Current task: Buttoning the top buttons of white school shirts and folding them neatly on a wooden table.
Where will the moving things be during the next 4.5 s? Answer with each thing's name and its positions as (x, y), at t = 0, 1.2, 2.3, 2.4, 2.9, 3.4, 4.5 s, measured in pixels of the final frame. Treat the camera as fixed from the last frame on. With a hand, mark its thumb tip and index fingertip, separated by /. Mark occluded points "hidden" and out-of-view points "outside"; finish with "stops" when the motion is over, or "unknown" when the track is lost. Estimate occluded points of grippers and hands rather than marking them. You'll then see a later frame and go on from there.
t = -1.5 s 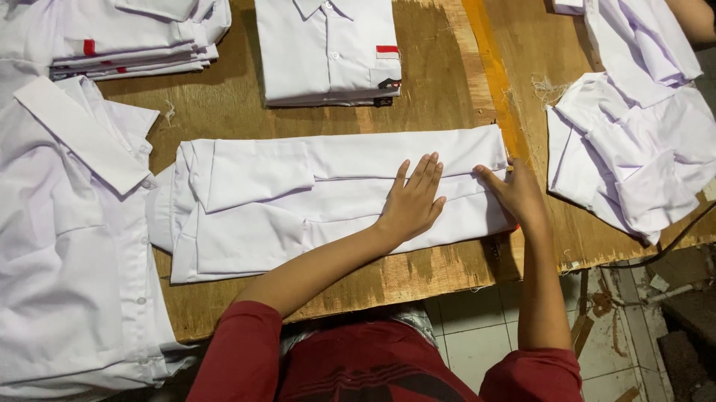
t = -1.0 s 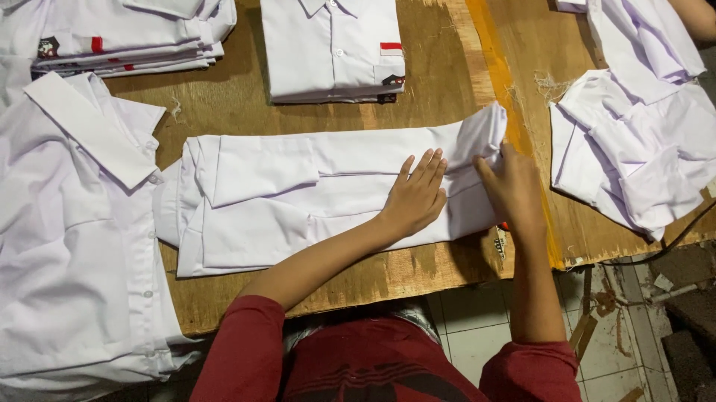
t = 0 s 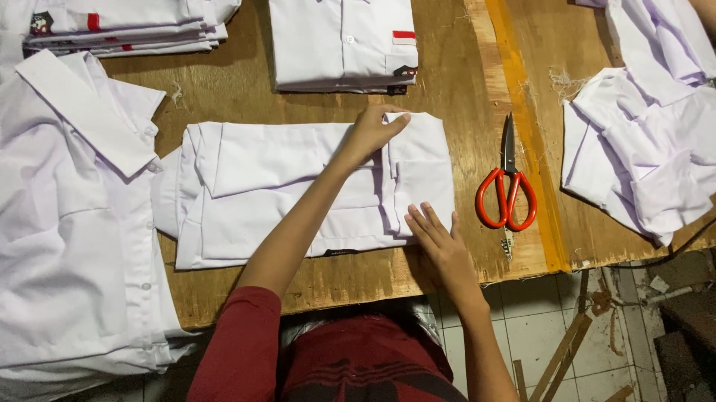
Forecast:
left hand: (408, 119)/(407, 110) (400, 124)/(397, 119) (397, 122)/(396, 118) (396, 122)/(396, 118) (396, 123)/(395, 119) (403, 119)/(399, 117) (390, 128)/(389, 114)
right hand: (420, 241)/(403, 215) (391, 184)/(403, 151) (403, 154)/(402, 149) (414, 143)/(414, 141) (476, 120)/(485, 101) (435, 130)/(444, 123) (402, 182)/(399, 163)

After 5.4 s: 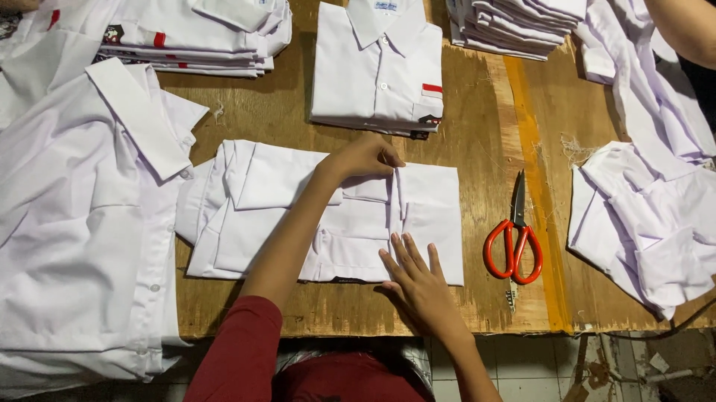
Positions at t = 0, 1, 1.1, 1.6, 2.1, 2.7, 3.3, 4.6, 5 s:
white school shirt with red flag patch: (324, 216) (325, 215) (327, 217) (331, 218) (366, 217) (353, 213) (327, 212) (361, 223) (376, 212)
left hand: (390, 172)/(402, 169) (451, 210)/(461, 188) (451, 207)/(461, 188) (457, 205)/(461, 178) (465, 215)/(459, 180) (387, 166)/(400, 143) (294, 205)/(307, 196) (295, 202)/(286, 191) (325, 154)/(308, 143)
right hand: (384, 284)/(382, 248) (379, 275)/(386, 240) (378, 276)/(385, 240) (460, 211)/(465, 208) (470, 191)/(467, 179) (394, 159)/(402, 159) (366, 155)/(356, 149) (402, 213)/(426, 224) (423, 209)/(439, 230)

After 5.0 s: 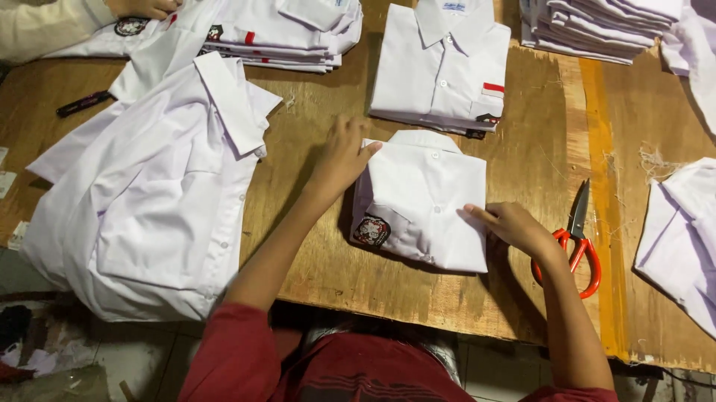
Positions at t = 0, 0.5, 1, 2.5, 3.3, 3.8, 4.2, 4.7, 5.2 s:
white school shirt with red flag patch: (423, 204) (421, 202) (417, 203) (415, 210) stops
left hand: (380, 144)/(365, 133) (372, 224)/(361, 227) (355, 243)/(351, 244) (393, 150)/(388, 145) (380, 165)/(371, 155) (392, 155)/(376, 138) (418, 196)/(420, 162) (399, 177)/(403, 152) (367, 153)/(358, 173)
right hand: (471, 208)/(487, 231) (375, 182)/(363, 161) (365, 189)/(356, 166) (460, 161)/(465, 157) (453, 172)/(452, 167) (455, 168)/(456, 163) (418, 192)/(427, 164) (480, 163)/(483, 159) (472, 174)/(471, 180)

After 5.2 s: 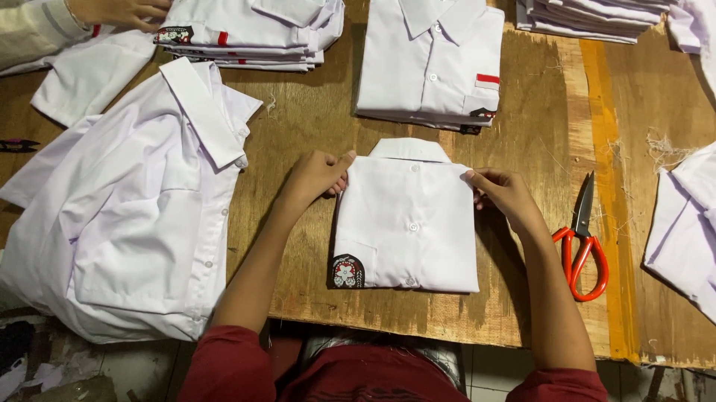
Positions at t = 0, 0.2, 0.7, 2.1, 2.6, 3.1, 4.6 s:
left hand: (353, 158)/(346, 179) (351, 164)/(342, 171) (353, 165)/(338, 154) (403, 195)/(406, 163) (393, 205)/(399, 175) (339, 279)/(330, 258) (382, 246)/(381, 211)
right hand: (467, 174)/(466, 180) (469, 172)/(469, 179) (471, 177)/(484, 166) (422, 191)/(424, 164) (431, 199)/(430, 173) (472, 297)/(475, 272) (416, 256)/(421, 222)

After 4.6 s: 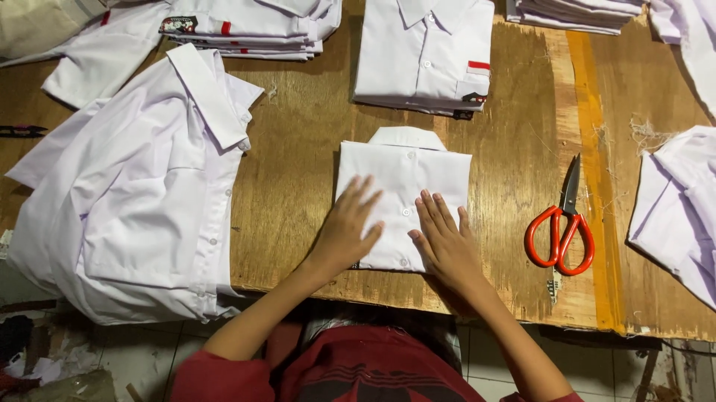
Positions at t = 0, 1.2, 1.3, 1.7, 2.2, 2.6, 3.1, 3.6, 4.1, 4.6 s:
white school shirt with red flag patch: (403, 201) (382, 181) (397, 155) (396, 173) (400, 188) (411, 181) (402, 176) (395, 174) stops
left hand: (378, 222)/(377, 189) (402, 193)/(404, 147) (433, 185)/(433, 150) (476, 186)/(462, 175) (346, 142)/(334, 146) (366, 137)/(357, 135) (353, 135)/(338, 120) (350, 131)/(333, 114) (338, 130)/(321, 116) (342, 227)/(333, 188)
right hand: (411, 232)/(416, 201) (458, 161)/(410, 146) (450, 153)/(407, 144) (452, 149)/(429, 150) (459, 159)/(466, 150) (459, 172)/(477, 142) (371, 204)/(369, 184) (411, 196)/(404, 176) (452, 244)/(472, 199) (456, 240)/(479, 205)

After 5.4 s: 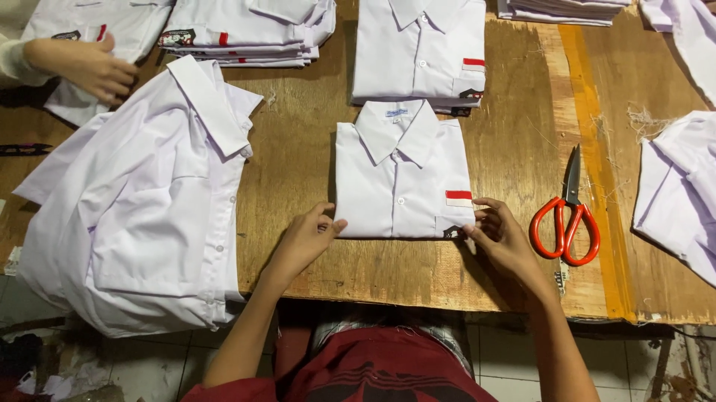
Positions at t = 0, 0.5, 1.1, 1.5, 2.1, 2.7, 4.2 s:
left hand: (346, 224)/(334, 210) (374, 200)/(371, 167) (399, 198)/(390, 154) (416, 144)/(403, 140) (399, 153)/(397, 144) (397, 155)/(392, 147) (398, 151)/(384, 160)
right hand: (467, 230)/(478, 201) (444, 202)/(453, 177) (432, 210)/(440, 181) (401, 217)/(392, 189) (396, 219)/(386, 204) (407, 156)/(407, 147) (404, 156)/(404, 143)

